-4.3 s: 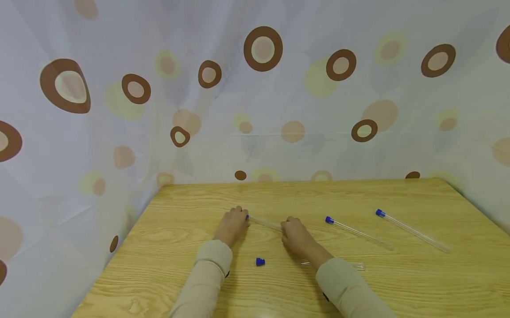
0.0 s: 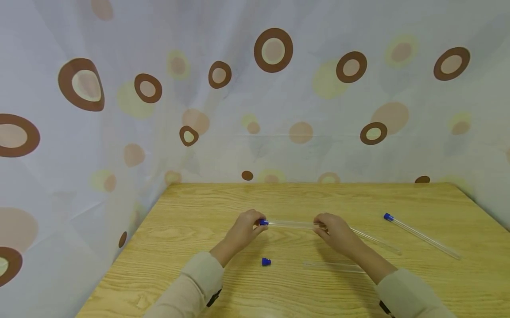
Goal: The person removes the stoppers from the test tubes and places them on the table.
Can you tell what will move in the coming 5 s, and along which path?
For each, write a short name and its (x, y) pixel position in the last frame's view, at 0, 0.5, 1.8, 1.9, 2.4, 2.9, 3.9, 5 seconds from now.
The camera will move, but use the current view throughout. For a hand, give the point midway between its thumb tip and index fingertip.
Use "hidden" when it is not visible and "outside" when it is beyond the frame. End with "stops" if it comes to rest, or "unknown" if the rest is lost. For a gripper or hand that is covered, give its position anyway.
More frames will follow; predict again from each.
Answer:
clear test tube: (293, 224) (298, 226) (307, 232) (308, 232) (309, 233) (309, 236) stops
blue stopper: (264, 223) (268, 224) (275, 231) (276, 231) (277, 231) (277, 233) stops
left hand: (273, 223) (277, 225) (284, 232) (284, 232) (285, 232) (285, 234) stops
right hand: (317, 225) (321, 227) (331, 233) (332, 233) stops

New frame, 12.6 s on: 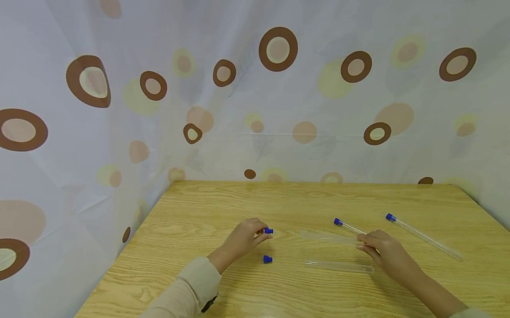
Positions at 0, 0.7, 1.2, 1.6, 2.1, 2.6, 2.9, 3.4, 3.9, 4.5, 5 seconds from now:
blue stopper: (269, 231) (270, 232) (269, 233) (268, 233) (268, 235) (270, 237) (270, 237) (270, 238) (271, 240) stops
left hand: (276, 232) (276, 233) (276, 233) (275, 234) (275, 235) (275, 236) (276, 236) (276, 238) (276, 241) stops

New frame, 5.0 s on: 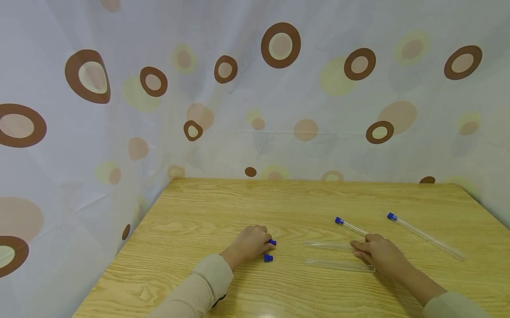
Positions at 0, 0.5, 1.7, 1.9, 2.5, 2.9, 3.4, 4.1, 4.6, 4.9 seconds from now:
left hand: (275, 243) (275, 243) (276, 244) (275, 243) (273, 244) (274, 244) (272, 241) (277, 232) (280, 232) (282, 232)
right hand: (354, 246) (353, 246) (355, 248) (356, 248) (359, 248) (359, 249) (359, 248) (366, 251) (374, 251) (375, 249)

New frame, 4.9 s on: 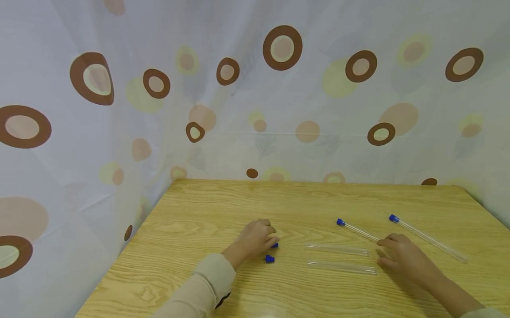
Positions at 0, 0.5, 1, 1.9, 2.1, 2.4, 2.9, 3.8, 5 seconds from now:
left hand: (283, 233) (286, 232) (291, 230) (302, 229) (305, 229) (306, 230) (310, 229) (317, 230) (322, 232)
right hand: (377, 251) (380, 249) (383, 249) stops

